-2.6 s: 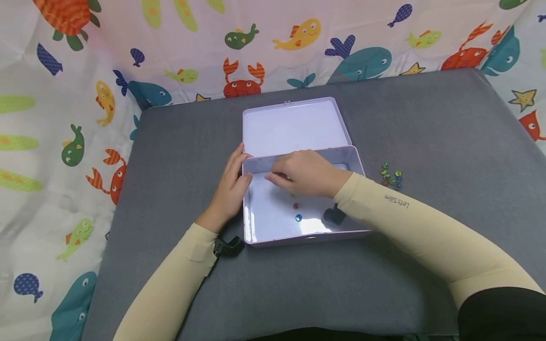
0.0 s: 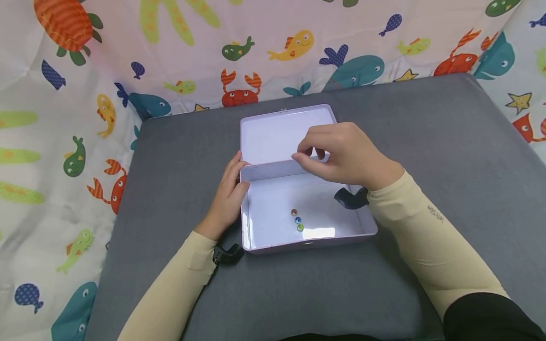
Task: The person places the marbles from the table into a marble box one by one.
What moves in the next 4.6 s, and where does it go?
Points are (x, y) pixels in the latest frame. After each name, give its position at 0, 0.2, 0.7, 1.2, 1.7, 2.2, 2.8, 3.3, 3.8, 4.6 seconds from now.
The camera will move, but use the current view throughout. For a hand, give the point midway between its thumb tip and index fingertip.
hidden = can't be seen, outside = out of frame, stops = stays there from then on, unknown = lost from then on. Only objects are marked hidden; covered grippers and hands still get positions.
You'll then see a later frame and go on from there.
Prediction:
right hand: (301, 161) (308, 154) (330, 146) (361, 148) (384, 160) (385, 165) (382, 168) (382, 162) (379, 147) (367, 130)

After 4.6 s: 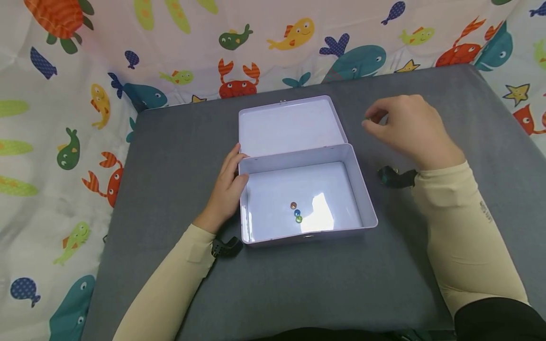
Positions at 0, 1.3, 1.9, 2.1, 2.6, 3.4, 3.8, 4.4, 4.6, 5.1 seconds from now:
green glass marble: hidden (324, 133) (306, 152) (305, 159) hidden hidden (268, 208) stops
right hand: (368, 123) (326, 135) (308, 155) (307, 162) (311, 174) (316, 179) stops

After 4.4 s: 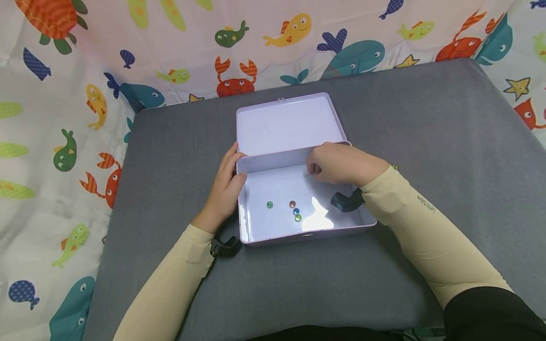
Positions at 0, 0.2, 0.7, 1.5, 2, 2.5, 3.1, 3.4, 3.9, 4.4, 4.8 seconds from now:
right hand: (316, 177) (316, 177) (316, 177) (319, 174) (320, 172) (323, 169) (335, 157) (340, 153) (352, 152) (364, 155) (383, 158)

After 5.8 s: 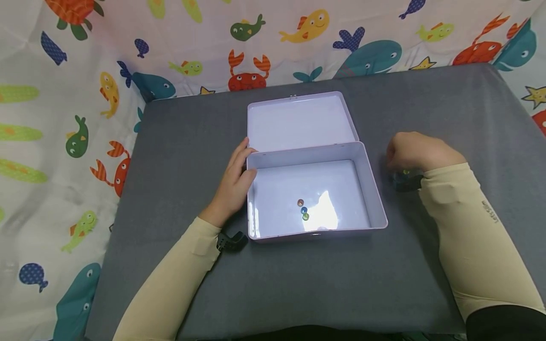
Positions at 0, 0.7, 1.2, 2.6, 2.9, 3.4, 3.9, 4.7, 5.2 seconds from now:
light green glass marble: hidden hidden hidden hidden hidden hidden (349, 129) (326, 126) (314, 149)
right hand: (392, 167) (394, 164) (391, 155) (375, 135) (370, 134) (364, 132) (351, 134) (328, 129) (317, 153)

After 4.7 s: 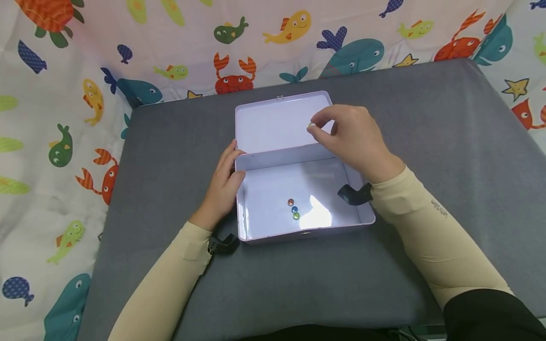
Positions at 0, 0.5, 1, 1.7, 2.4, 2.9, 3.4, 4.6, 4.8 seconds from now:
light green glass marble: (311, 125) (300, 149) hidden hidden (249, 236) stops
right hand: (313, 129) (303, 152) (309, 169) (319, 171) stops

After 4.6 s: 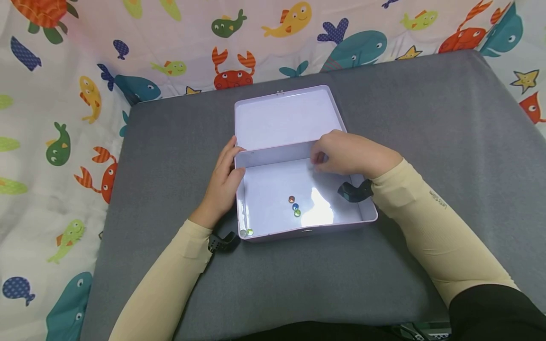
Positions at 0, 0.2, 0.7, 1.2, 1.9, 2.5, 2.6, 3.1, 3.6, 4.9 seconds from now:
right hand: (318, 167) (319, 167) (320, 164) (323, 163) (331, 157) (352, 146) (355, 146) (367, 146) (393, 151) (395, 158)

